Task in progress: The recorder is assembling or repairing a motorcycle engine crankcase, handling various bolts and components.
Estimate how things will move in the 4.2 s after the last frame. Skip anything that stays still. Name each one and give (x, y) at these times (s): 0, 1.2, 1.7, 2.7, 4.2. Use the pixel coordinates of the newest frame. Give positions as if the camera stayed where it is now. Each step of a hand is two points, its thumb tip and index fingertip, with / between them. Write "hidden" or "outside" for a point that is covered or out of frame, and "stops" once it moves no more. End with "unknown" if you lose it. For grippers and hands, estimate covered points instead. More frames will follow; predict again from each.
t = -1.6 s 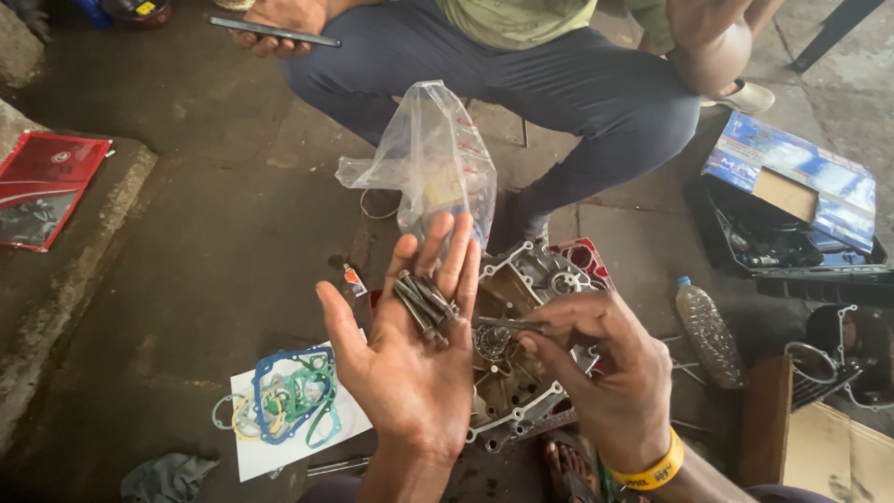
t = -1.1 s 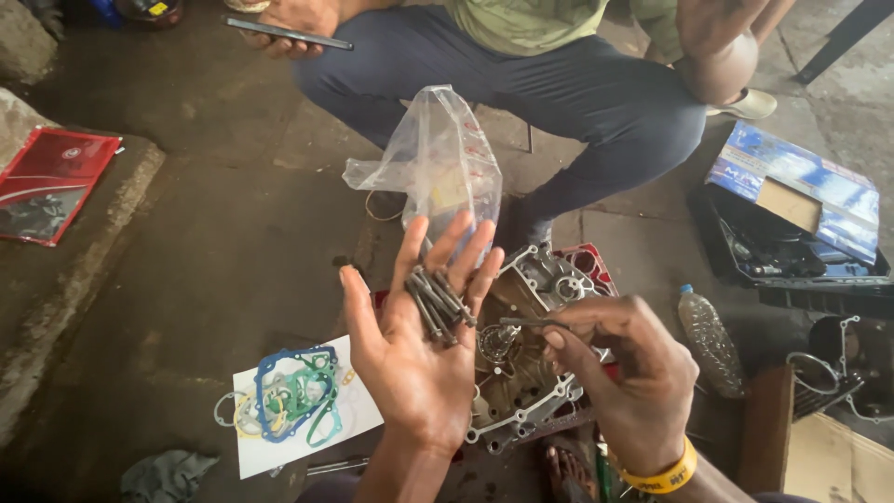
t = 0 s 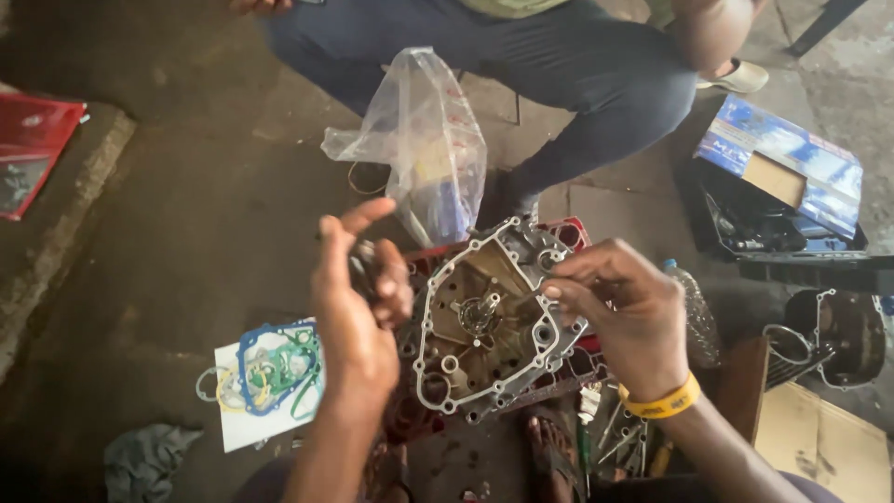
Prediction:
bunch of long steel bolts: (365, 270) (366, 306) (368, 304) (373, 303) (444, 311)
left hand: (326, 222)/(387, 210) (336, 254)/(386, 252) (338, 254)/(388, 252) (331, 261)/(378, 250) (411, 254)/(451, 228)
right hand: (556, 284)/(560, 273) (476, 388)/(473, 379) (514, 385)/(481, 379) (639, 291)/(588, 273) (483, 343)/(476, 314)

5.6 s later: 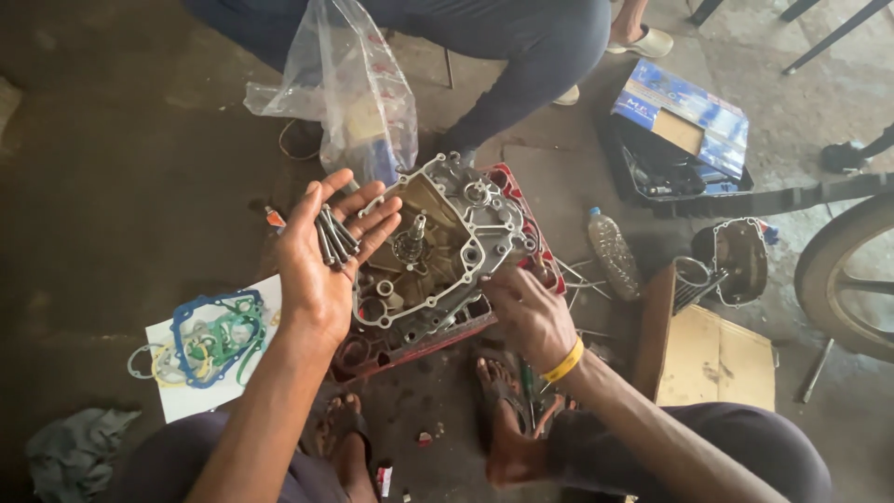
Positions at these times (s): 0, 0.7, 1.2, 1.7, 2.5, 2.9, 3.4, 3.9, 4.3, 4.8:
bunch of long steel bolts: (335, 236) (426, 319) (442, 334) (388, 308) (354, 307) (406, 314) (430, 321) (403, 314) stops
long steel bolt: hidden hidden hidden hidden hidden hidden hidden (527, 233) (521, 233) (509, 245)
left hand: (310, 188)/(349, 178) (369, 274)/(427, 241) (409, 287)/(446, 267) (348, 265)/(392, 237) (304, 271)/(354, 232) (329, 278)/(398, 234) (376, 277)/(433, 245) (358, 269)/(408, 238) stops
right hand: (503, 316)/(484, 286) (453, 345)/(435, 305) (462, 327)/(459, 297) (503, 274)/(503, 263) (479, 327)/(456, 313) (478, 298)/(458, 286) (455, 356)/(448, 335) (537, 236)/(535, 220) (538, 235)/(533, 221) (527, 250)/(516, 236)

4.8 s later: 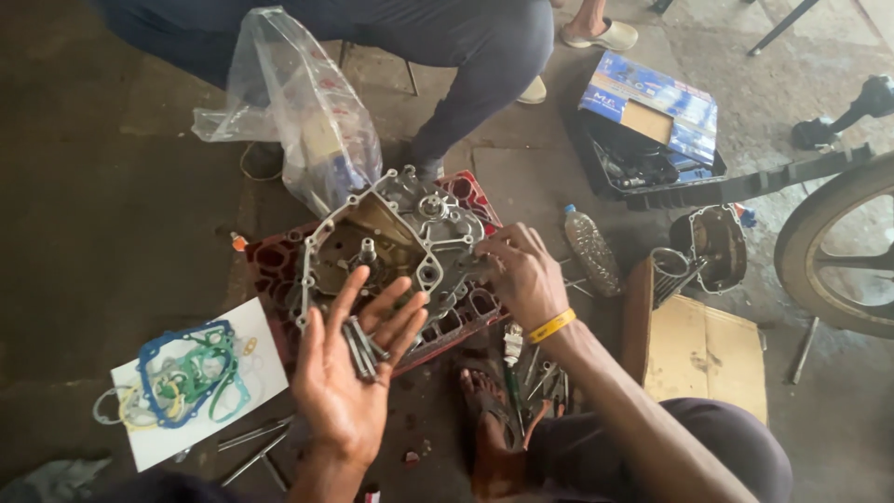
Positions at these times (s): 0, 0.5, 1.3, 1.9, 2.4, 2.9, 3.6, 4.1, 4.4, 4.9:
bunch of long steel bolts: (362, 348) (410, 346) hidden hidden (288, 260) (387, 245) (342, 245) (352, 261) (353, 270) (350, 251)
long steel bolt: hidden hidden (516, 219) (484, 197) (486, 208) hidden hidden hidden hidden hidden
long steel bolt: hidden hidden hidden hidden hidden hidden (469, 189) (460, 177) (451, 197) hidden
left hand: (308, 308)/(365, 268) (402, 315)/(396, 261) (130, 345)/(136, 305) unknown
right hand: (495, 263)/(482, 250) (434, 365)/(427, 341) (534, 213)/(531, 202) (507, 201)/(499, 187) (497, 215)/(489, 200) (414, 234)/(401, 187) (484, 186)/(486, 167) (474, 181)/(478, 159) (464, 195)/(461, 182) (492, 204)/(458, 192)

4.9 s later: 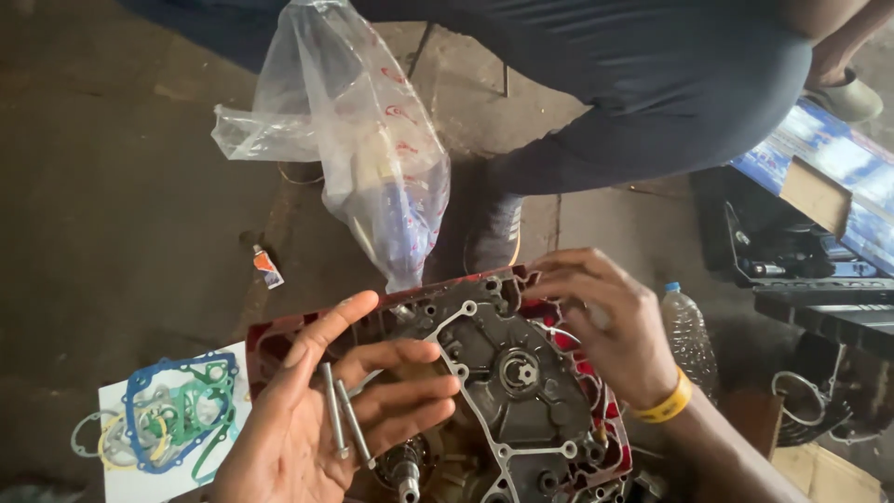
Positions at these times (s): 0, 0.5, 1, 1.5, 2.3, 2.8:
bunch of long steel bolts: (346, 415) (366, 427) (212, 472) (148, 484) hidden hidden
left hand: (305, 348)/(370, 297) (326, 375)/(369, 297) (180, 391)/(218, 321) (103, 424)/(169, 337) (154, 399)/(233, 317) (110, 394)/(201, 297)
right hand: (574, 317)/(529, 295) (421, 478)/(407, 431) (538, 328)/(527, 305) (515, 337)/(497, 311) (273, 452)/(259, 427) (464, 352)/(447, 346)

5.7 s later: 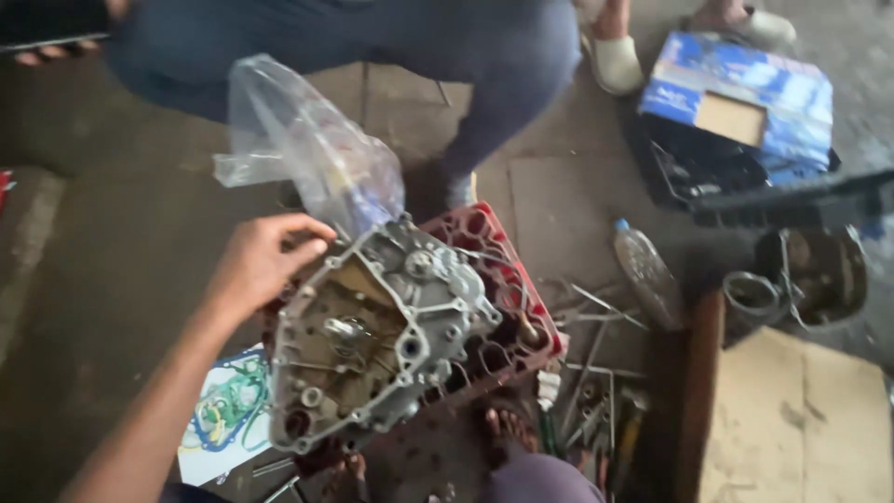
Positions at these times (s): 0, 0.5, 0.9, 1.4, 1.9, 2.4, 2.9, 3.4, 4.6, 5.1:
long steel bolt: (339, 235) (345, 246) (331, 248) (328, 243) (324, 239) (320, 233) (266, 226) (266, 224) (274, 298) (290, 325)
bent black wire guide: hidden hidden hidden (555, 149) (419, 129) (383, 38) (298, 106) (272, 131) (292, 202) (292, 202)
left hand: (323, 243)/(327, 230) (328, 244)/(334, 234) (324, 248)/(333, 239) (337, 258)/(339, 257) (345, 256)/(343, 257) (318, 233)/(326, 236) (259, 203)/(249, 195) (268, 216)/(249, 200) (261, 284)/(256, 281) (284, 317)/(282, 312)

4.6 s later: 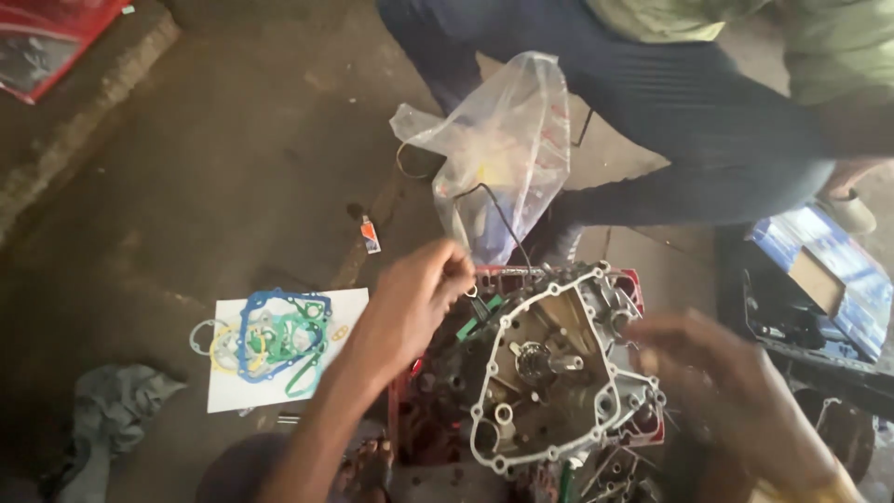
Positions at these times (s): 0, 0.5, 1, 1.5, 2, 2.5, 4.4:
long steel bolt: (479, 299) (471, 327) hidden hidden hidden hidden hidden
left hand: (472, 281)/(463, 274) (473, 318)/(465, 310) (481, 344)/(470, 328) (469, 345)/(464, 320) (459, 340)/(466, 314) (460, 343)/(467, 313) unknown
right hand: (646, 365)/(631, 331) (641, 469)/(636, 422) (647, 467)/(642, 427) (647, 469)/(639, 421) (647, 472)/(639, 422) (652, 475)/(641, 424) outside

